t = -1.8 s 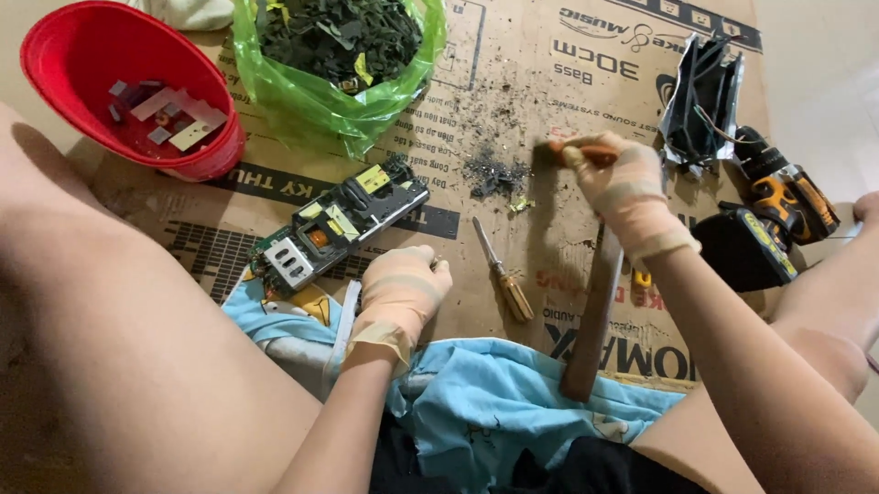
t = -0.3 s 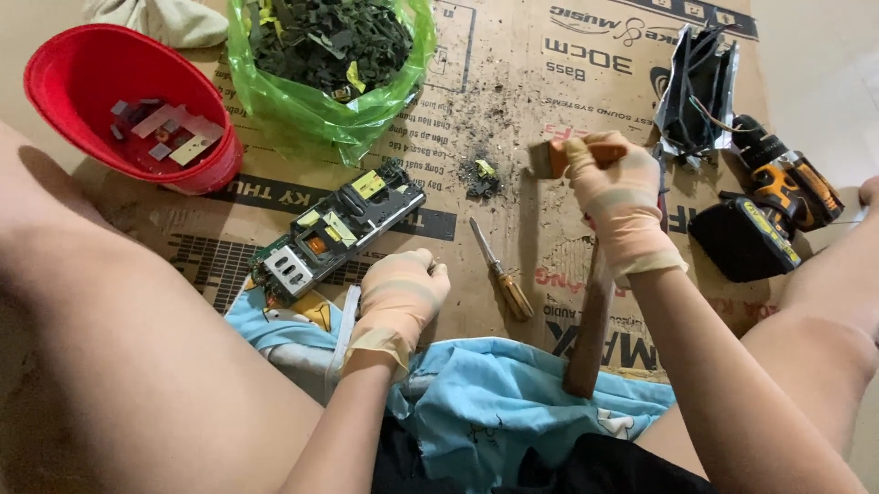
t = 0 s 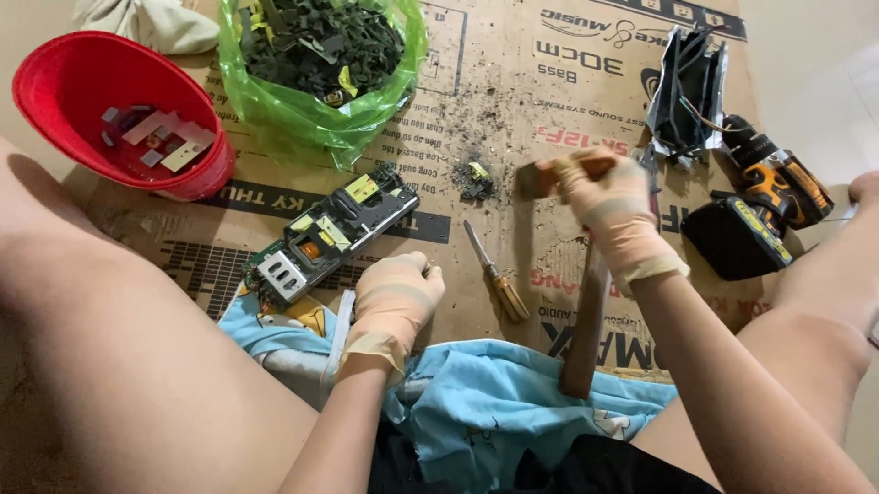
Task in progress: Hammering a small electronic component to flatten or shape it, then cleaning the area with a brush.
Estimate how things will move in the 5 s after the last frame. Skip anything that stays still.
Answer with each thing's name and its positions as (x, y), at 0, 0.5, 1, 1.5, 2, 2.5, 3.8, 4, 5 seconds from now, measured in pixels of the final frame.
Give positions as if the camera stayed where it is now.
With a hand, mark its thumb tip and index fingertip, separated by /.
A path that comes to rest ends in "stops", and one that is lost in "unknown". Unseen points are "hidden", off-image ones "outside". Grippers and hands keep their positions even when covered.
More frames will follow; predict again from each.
orange-handled paintbrush: (570, 170) (496, 123) (557, 139) (589, 186) (534, 214) stops
pile of small black debris fragments: (474, 178) (471, 167) (475, 173) (475, 173) (475, 173) (475, 173) (464, 161) (472, 156) (467, 163)
left hand: (435, 262)/(428, 267) (427, 265)/(415, 274) (432, 258)/(424, 267) (453, 254)/(444, 262) (456, 258)/(448, 259) (438, 254)/(434, 256) (429, 243)/(425, 242) (430, 239)/(427, 240) (425, 238)/(416, 238)
right hand: (559, 151)/(570, 152) (498, 142)/(479, 127) (547, 136)/(551, 126) (633, 174)/(608, 178) (600, 221)/(598, 192) (447, 191)/(491, 152) (482, 158)/(495, 157) (483, 137)/(501, 141) (362, 39)/(345, 34)

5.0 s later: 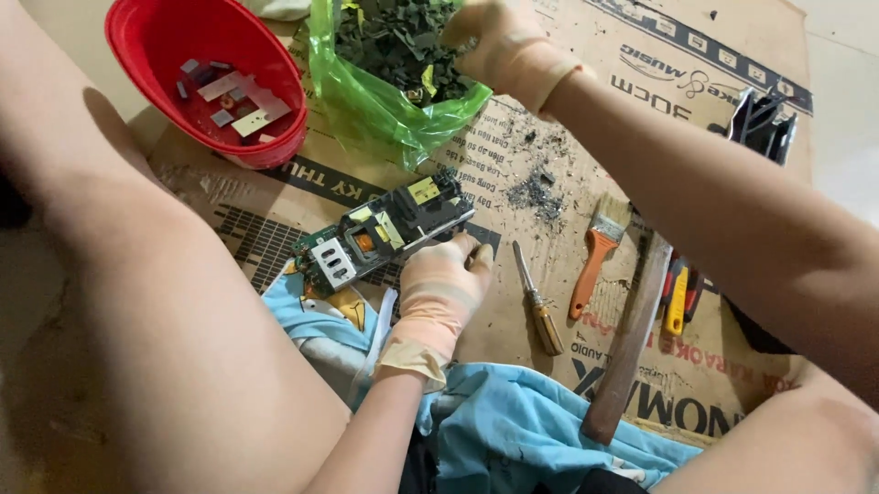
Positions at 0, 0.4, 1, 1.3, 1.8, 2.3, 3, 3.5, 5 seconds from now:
left hand: (485, 255)/(471, 253) (483, 250)/(476, 254) (485, 250)/(476, 253) (489, 251)/(482, 254) (502, 261)/(493, 262) (502, 255)/(495, 259) (498, 253)/(491, 255) (488, 252)/(474, 250) (487, 253)/(480, 254)
right hand: (466, 48)/(450, 39) (553, 110)/(567, 124) (524, 78)/(527, 71) (547, 138)/(543, 128) (580, 185)/(575, 187) (510, 203)/(547, 184) (521, 188)/(524, 181) (495, 38)/(487, 15) (532, 85)/(530, 74)

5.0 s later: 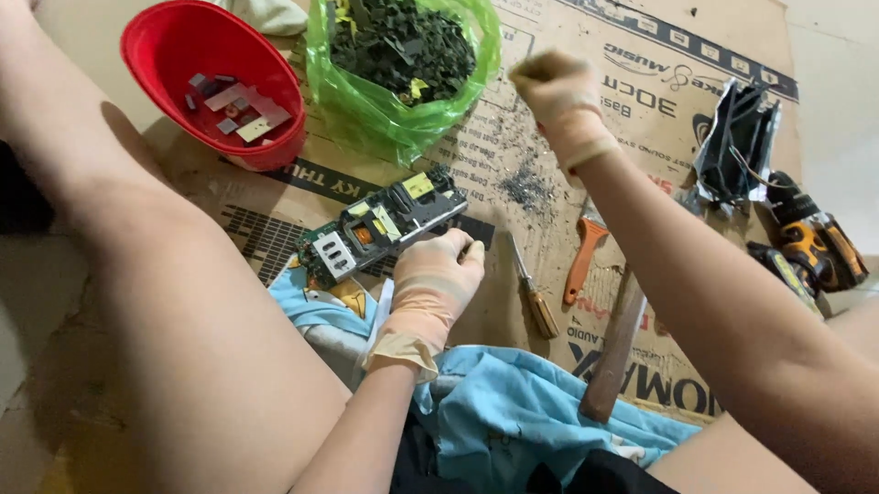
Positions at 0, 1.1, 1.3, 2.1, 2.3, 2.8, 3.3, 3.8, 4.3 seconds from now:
left hand: (474, 249)/(468, 251) (496, 262)/(488, 265) (495, 264)/(488, 265) (497, 262)/(490, 264) (496, 262)/(488, 263) (493, 261)/(487, 262) (493, 258)/(487, 260) stops
right hand: (510, 86)/(508, 75) (524, 189)/(516, 167) (510, 210)/(502, 186) (551, 190)/(547, 170) (530, 196)/(524, 166) (551, 184)/(567, 178) (520, 209)/(520, 185) (526, 202)/(519, 204) (530, 202)/(528, 203)

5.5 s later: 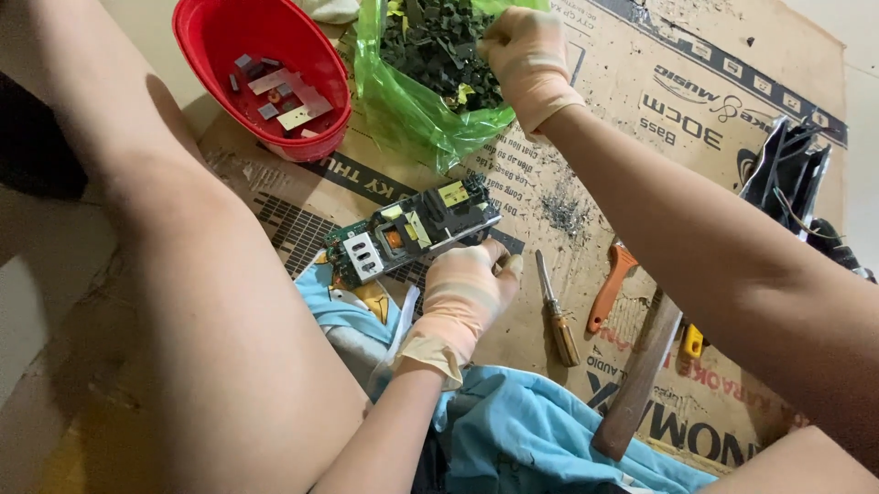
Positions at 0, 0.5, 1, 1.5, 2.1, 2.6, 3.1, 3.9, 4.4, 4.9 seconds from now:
left hand: (514, 264)/(497, 260) (513, 264)/(496, 259) (513, 268)/(498, 261) (522, 276)/(510, 276) (532, 282)/(522, 286) (526, 276)/(517, 281) (528, 273)/(520, 278) (520, 267)/(513, 271) (518, 266)/(509, 268) (516, 263)/(501, 262)
right hand: (484, 41)/(483, 35) (480, 39)/(490, 52) (495, 65)/(490, 66) (576, 103)/(567, 135) (619, 216)/(623, 242) (560, 187)/(588, 219) (575, 208)/(580, 234) (558, 222)/(571, 233) (568, 230)/(570, 233) (521, 76)/(539, 114)

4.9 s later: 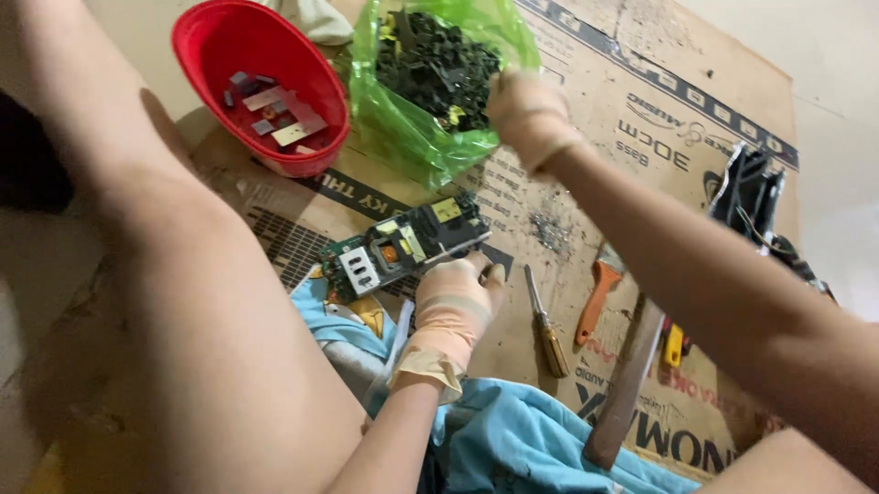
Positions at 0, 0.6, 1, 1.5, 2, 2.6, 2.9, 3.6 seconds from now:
left hand: (498, 275)/(483, 273) (500, 270)/(483, 268) (495, 274)/(480, 271) (501, 274)/(490, 272) (510, 284)/(501, 287) (505, 281)/(494, 283) stops
right hand: (501, 92)/(519, 130) (503, 82)/(512, 107) (499, 86)/(489, 87) (531, 94)/(524, 99) (591, 229)/(597, 229) (542, 228)/(566, 228) (539, 240)/(551, 236) (551, 214)/(557, 214)

